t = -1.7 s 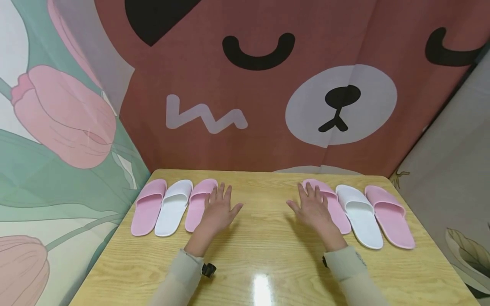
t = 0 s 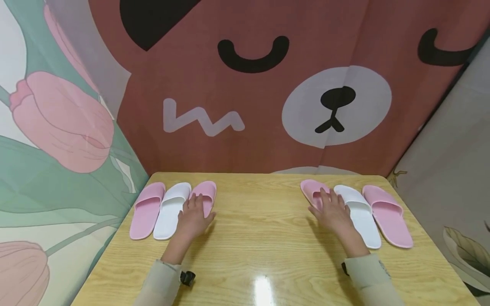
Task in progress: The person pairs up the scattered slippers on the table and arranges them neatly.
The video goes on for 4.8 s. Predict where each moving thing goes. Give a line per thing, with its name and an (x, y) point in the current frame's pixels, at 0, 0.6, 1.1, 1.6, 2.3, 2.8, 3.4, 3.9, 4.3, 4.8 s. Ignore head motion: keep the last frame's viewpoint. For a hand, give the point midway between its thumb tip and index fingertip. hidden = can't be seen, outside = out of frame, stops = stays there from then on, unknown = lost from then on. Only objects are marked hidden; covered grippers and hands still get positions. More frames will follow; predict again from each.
left hand: (208, 205) (207, 207) (205, 208) (204, 210) (203, 211) (203, 212) (203, 214) stops
right hand: (318, 199) (322, 201) (323, 204) (325, 208) (326, 212) (325, 216) (324, 218) stops

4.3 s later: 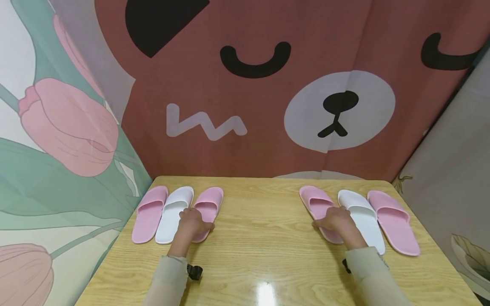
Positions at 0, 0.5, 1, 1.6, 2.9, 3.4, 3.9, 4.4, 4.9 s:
pink slipper: (206, 213) (206, 213) (206, 213) (207, 213) (210, 212) (210, 212) (212, 211) (216, 209) (223, 208)
pink slipper: (322, 213) (322, 214) (322, 214) (322, 214) (319, 213) (319, 213) (317, 211) (314, 209) (310, 209)
left hand: (205, 222) (206, 221) (207, 211) (212, 203) (219, 197) (222, 196) (224, 193) (228, 192) (235, 190)
right hand: (325, 223) (323, 223) (323, 213) (319, 207) (310, 196) (309, 194) (307, 191) (305, 189) (301, 188)

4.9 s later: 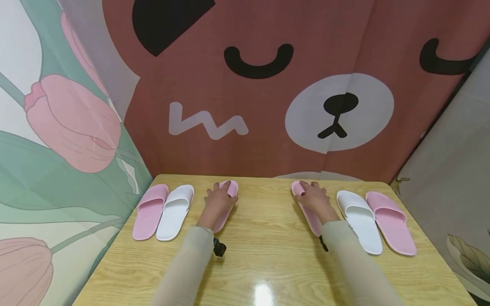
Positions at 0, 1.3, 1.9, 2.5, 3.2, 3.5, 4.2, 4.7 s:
pink slipper: (223, 207) (240, 204) (245, 204) (249, 203) (251, 201) (252, 201) (255, 201) (256, 201)
pink slipper: (309, 208) (300, 206) (296, 205) (293, 203) (288, 203) stops
left hand: (235, 189) (251, 188) (256, 187) (260, 186) (260, 184) stops
right hand: (300, 188) (292, 186) (290, 185) (286, 183) unknown

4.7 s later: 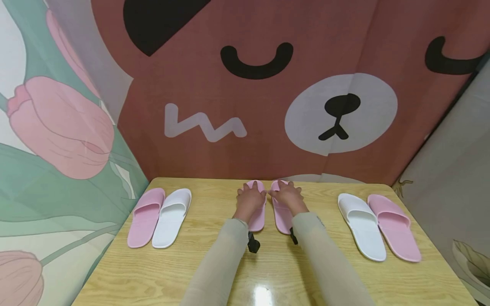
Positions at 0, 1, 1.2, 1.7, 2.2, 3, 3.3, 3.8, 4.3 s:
left hand: (261, 186) (261, 187) (259, 188) (254, 186) (248, 187) (231, 191) (226, 191) (218, 192) (208, 193)
right hand: (277, 186) (277, 186) (278, 186) (281, 185) (287, 183) (300, 185) (302, 186) (308, 186) (315, 187)

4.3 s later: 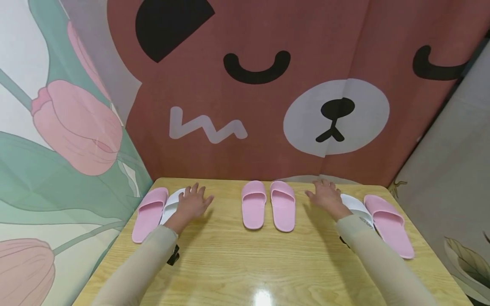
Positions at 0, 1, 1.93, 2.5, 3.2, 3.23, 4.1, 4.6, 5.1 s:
white slipper: (171, 211) (171, 211) (171, 211) (177, 215) (181, 217) stops
white slipper: (358, 213) (358, 213) (358, 213) (351, 222) stops
left hand: (210, 191) (196, 194) (190, 196) stops
right hand: (313, 187) (332, 191) (343, 199) stops

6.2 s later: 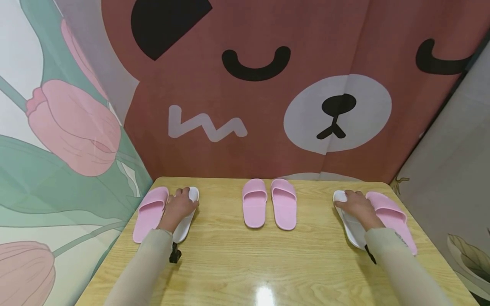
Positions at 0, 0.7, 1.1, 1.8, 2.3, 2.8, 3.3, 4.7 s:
white slipper: (185, 215) (187, 214) (188, 213) (190, 212) (191, 211) (192, 210) (193, 209) (198, 206)
white slipper: (351, 219) (345, 215) (340, 213) (334, 210) (330, 207) (325, 205) (319, 203) (299, 199)
left hand: (193, 196) (196, 193) (198, 192) (200, 190) (201, 190) (202, 189) (203, 188) (207, 186)
right hand: (344, 198) (338, 193) (332, 190) (327, 188) (321, 185) (317, 183) (311, 180) (291, 178)

